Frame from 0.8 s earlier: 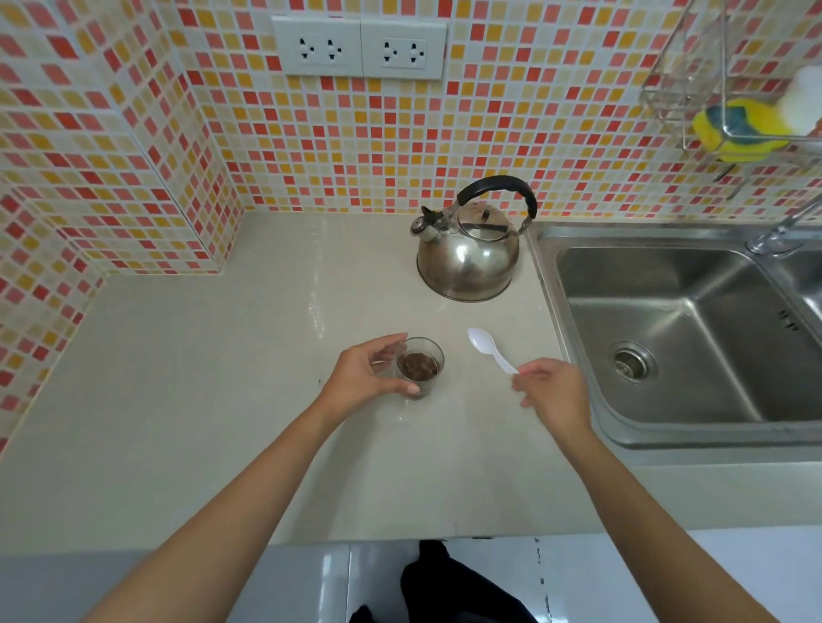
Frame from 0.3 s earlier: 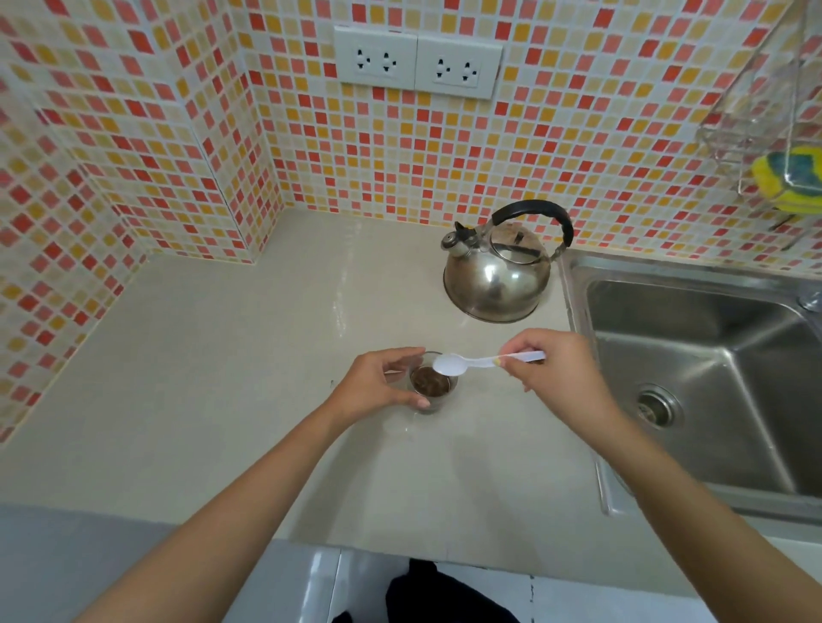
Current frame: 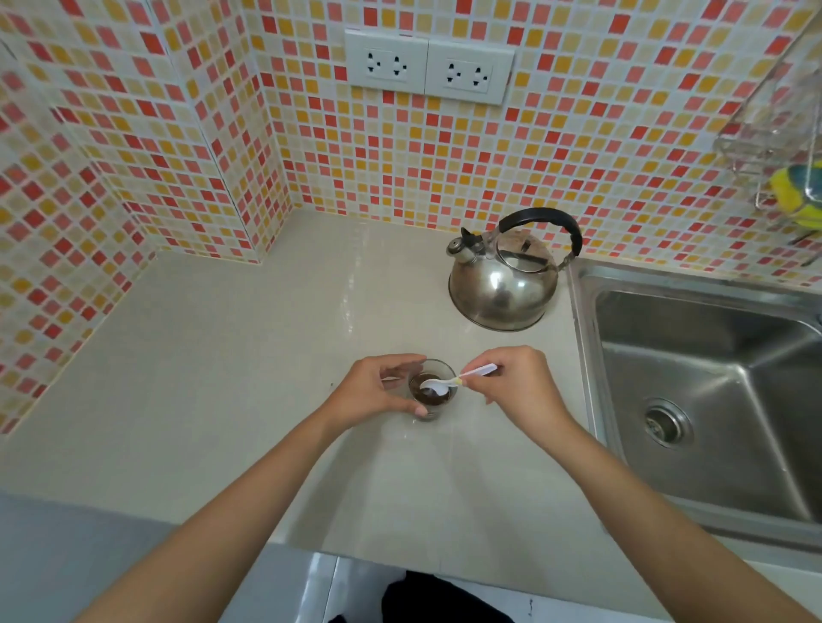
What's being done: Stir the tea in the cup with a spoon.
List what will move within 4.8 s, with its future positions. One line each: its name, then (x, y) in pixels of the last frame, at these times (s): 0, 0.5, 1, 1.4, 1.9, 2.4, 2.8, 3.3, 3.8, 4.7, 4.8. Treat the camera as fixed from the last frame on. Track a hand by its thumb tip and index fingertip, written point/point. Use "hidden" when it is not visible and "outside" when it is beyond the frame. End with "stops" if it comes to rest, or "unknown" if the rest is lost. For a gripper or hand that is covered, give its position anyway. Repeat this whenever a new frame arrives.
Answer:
white plastic spoon: (457, 379) (446, 369) (438, 375) (439, 375) (450, 371) (448, 377) (445, 378) (443, 375) (448, 369) (462, 359) (463, 359)
right hand: (469, 381)/(465, 383) (446, 361)/(439, 367) (438, 367)/(436, 377) (439, 367)/(437, 378) (450, 360)/(446, 377) (449, 365)/(443, 377) (446, 367)/(443, 378) (444, 365)/(442, 377) (450, 358)/(446, 367) (485, 342)/(475, 342) (480, 339)/(472, 342)

